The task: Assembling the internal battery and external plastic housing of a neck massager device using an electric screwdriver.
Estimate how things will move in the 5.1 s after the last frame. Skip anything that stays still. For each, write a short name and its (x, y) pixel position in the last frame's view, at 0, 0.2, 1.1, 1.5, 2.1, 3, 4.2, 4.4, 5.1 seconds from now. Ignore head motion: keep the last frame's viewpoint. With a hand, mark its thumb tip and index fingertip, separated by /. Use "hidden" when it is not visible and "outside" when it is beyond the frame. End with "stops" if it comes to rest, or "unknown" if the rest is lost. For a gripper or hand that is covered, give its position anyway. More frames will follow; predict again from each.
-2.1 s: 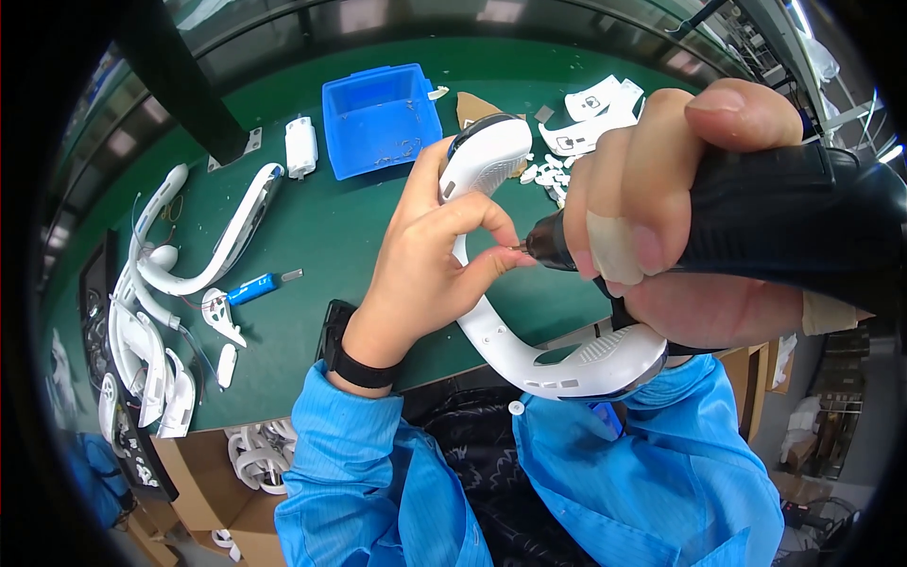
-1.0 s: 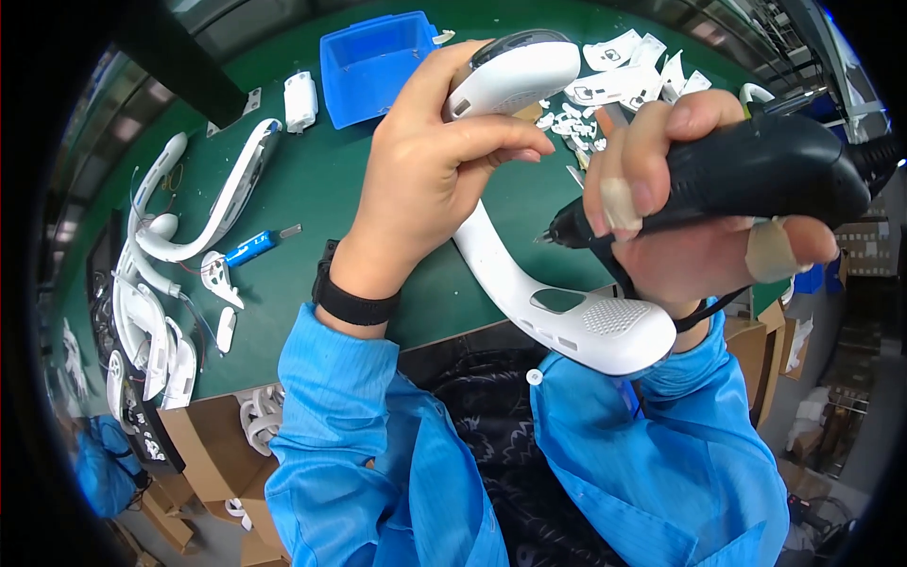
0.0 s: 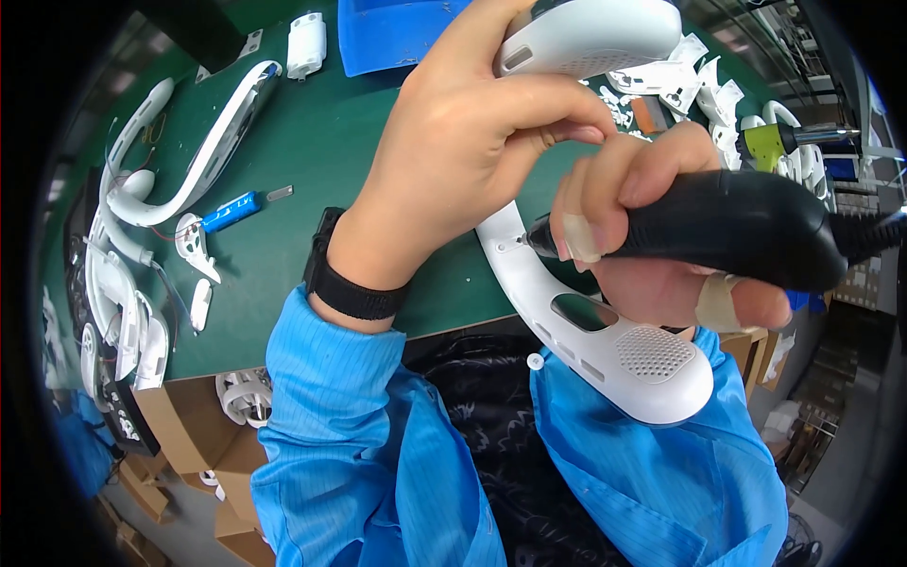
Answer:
white U-shaped neck massager: (510, 259) (506, 262) (508, 238) (519, 242) (515, 247) (495, 261) (499, 238) (503, 222) (367, 282)
black electric screwdriver: (701, 224) (684, 233) (820, 147) (865, 170) (861, 195) (681, 236) (694, 198) (704, 182) (788, 121)
left hand: (575, 115)/(597, 99) (562, 126)/(586, 105) (561, 139)/(567, 117) (577, 188)/(571, 142) (570, 172)/(567, 130) (483, 123)/(582, 113) (493, 114)/(568, 98) (496, 114)/(573, 99) unknown
right hand: (777, 348)/(643, 174) (769, 365)/(629, 197) unknown

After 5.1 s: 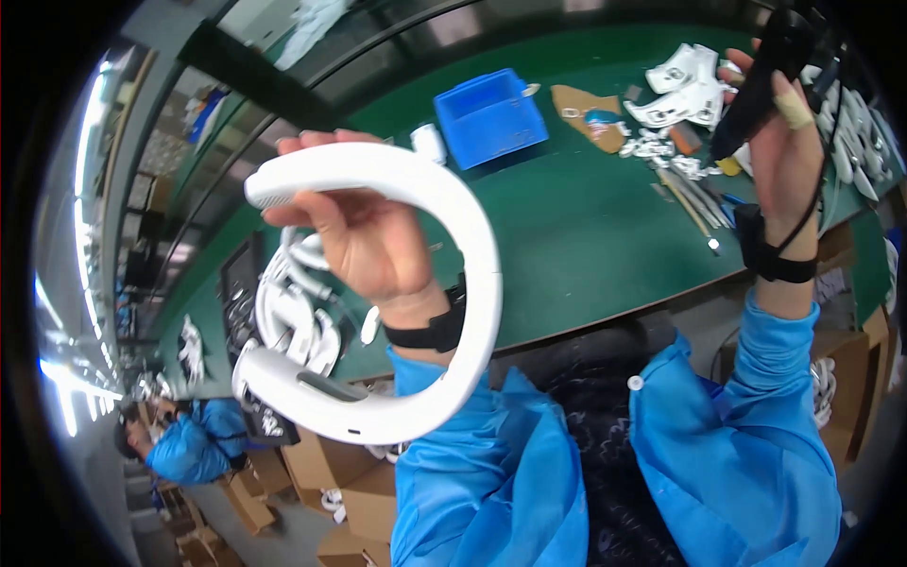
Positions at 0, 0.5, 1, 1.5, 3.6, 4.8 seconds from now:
white U-shaped neck massager: (482, 276) (490, 299) (456, 307) (530, 160) (670, 450) hidden
black electric screwdriver: (761, 82) (744, 46) stops
left hand: (287, 209)/(256, 206) (256, 250)/(233, 196) (368, 318)/(333, 317) (433, 465)/(455, 462) (447, 269)/(462, 257) (453, 409)/(442, 426)
right hand: (781, 73)/(747, 49) (821, 112)/(810, 81) (619, 351)/(548, 344) (630, 363)/(584, 336) (684, 445)/(675, 452) (510, 302)/(519, 295)

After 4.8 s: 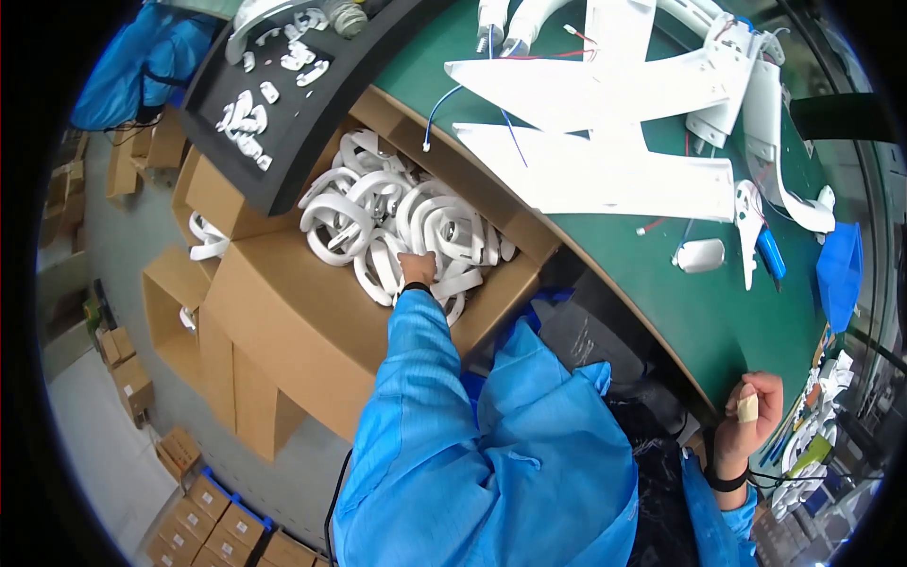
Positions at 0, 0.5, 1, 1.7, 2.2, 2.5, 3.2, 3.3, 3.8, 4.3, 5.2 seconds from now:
white U-shaped neck massager: (422, 213) (424, 209) (345, 258) (799, 439) (822, 454) (826, 464) (857, 403) (860, 394) (855, 383) (859, 379) (821, 422)
left hand: (429, 252)/(397, 252) (422, 248)/(416, 245) (376, 355)/(369, 302) (682, 468)/(705, 416) outside/(792, 499) outside/(797, 513) (798, 512)/(827, 408) (810, 490)/(829, 387) (819, 443)/(826, 365) (816, 444)/(822, 375) (795, 381)/(799, 340)
right hand: (750, 387)/(747, 380) (753, 387)/(750, 383) (731, 383)/(730, 377) (729, 529)/(787, 525) (781, 468)/(794, 423) (780, 468)/(788, 428) (804, 448)/(817, 397) (807, 447)/(820, 396) (801, 452)/(828, 414) (803, 448)/(829, 408) (778, 499)/(829, 504)

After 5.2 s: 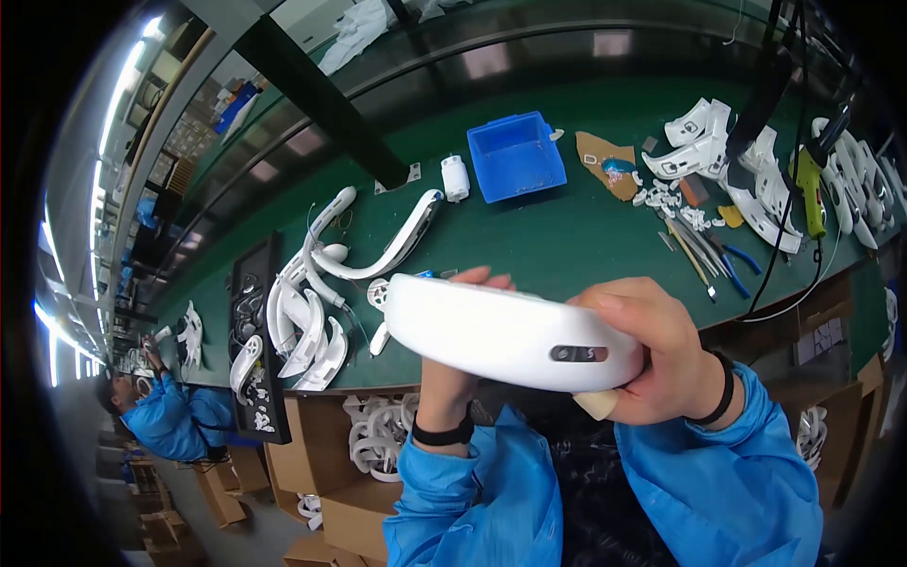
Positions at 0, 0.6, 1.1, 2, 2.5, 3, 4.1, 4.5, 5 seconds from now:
white U-shaped neck massager: (439, 319) (377, 415) (395, 371) (442, 248) (441, 250) (457, 233) (478, 213) (474, 211) (460, 215)
left hand: (479, 304)/(480, 275) (430, 305)/(399, 277) (484, 287)/(480, 262) (545, 275)/(539, 268) (542, 279)/(541, 270) (529, 291)/(526, 271) (493, 361)/(518, 266) (510, 363)/(523, 267) (525, 333)/(523, 308)
right hand: (576, 374)/(594, 295) (567, 419)/(555, 364) (553, 439)/(565, 333) (558, 451)/(549, 337) (544, 460)/(535, 346) (552, 419)/(548, 298) (531, 445)/(556, 320) (529, 439)/(555, 322) (531, 414)/(540, 325)

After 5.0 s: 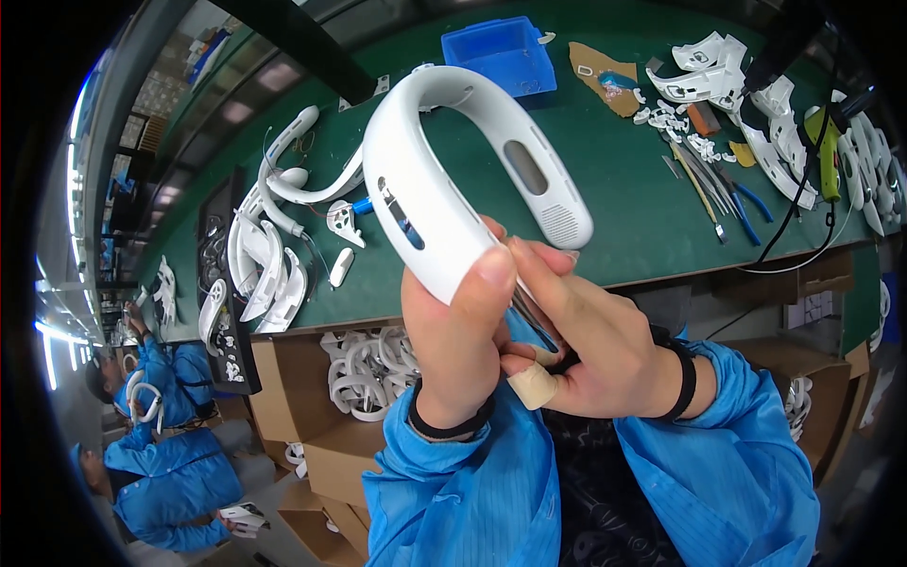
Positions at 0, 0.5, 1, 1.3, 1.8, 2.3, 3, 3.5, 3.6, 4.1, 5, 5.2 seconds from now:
white U-shaped neck massager: (411, 102) (424, 125) (418, 119) (415, 113) (443, 122) (436, 101) (424, 107) (425, 112) (420, 112) (430, 126) (525, 119) (516, 132)
left hand: (495, 254)/(497, 224) (418, 231)/(507, 205) (490, 259)/(517, 205) (490, 253)/(512, 217) (387, 234)/(516, 208) (373, 249)/(509, 228) (373, 251)/(513, 207) (376, 251)/(511, 199) (376, 257)/(520, 189) (395, 212)/(377, 171) (490, 248)/(451, 199) (500, 247)/(459, 197)
right hand: (506, 361)/(518, 246) (520, 376)/(539, 238) (520, 377)/(536, 238) (516, 368)/(534, 239) (500, 419)/(532, 239) (481, 413)/(503, 267) (506, 403)/(536, 251) (511, 402)/(538, 255) (520, 402)/(550, 249) (646, 347)/(582, 195) (636, 213)/(624, 139) (631, 207)/(621, 144)

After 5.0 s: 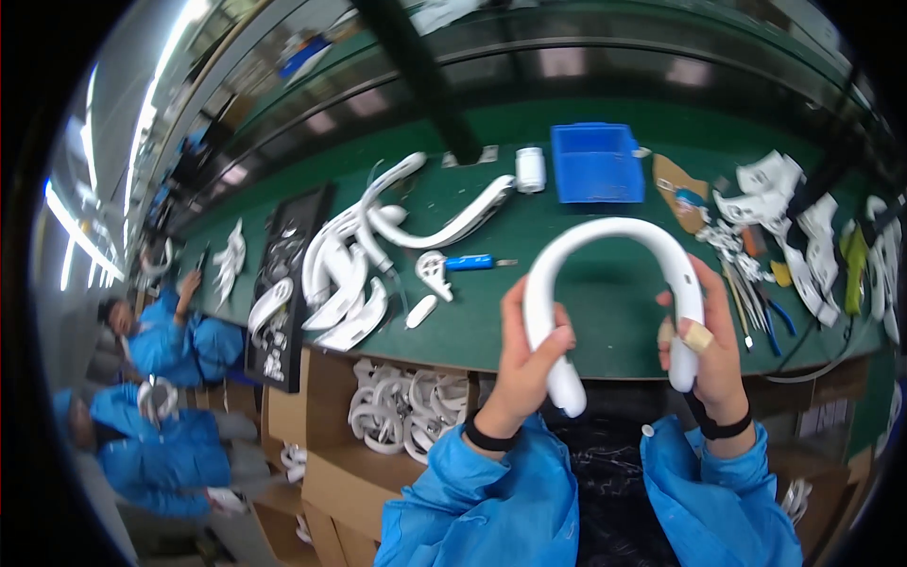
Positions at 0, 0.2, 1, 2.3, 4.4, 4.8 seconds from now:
black electric screwdriver: (829, 170) (829, 170) (829, 170) (829, 170) (797, 197) (819, 222)
white U-shaped neck massager: (612, 228) (601, 235) (593, 235) (599, 218) (630, 311) (635, 314)
left hand: (564, 330)/(537, 280) (569, 330)/(541, 279) (582, 317)/(554, 266) (490, 345)/(495, 272) (662, 233)/(647, 202) (668, 236)/(658, 210)
right hand: (683, 321)/(685, 256) (680, 315)/(680, 258) (686, 299)/(689, 254) (706, 325)/(679, 275) (878, 193)/(782, 118) (881, 220)/(797, 142)

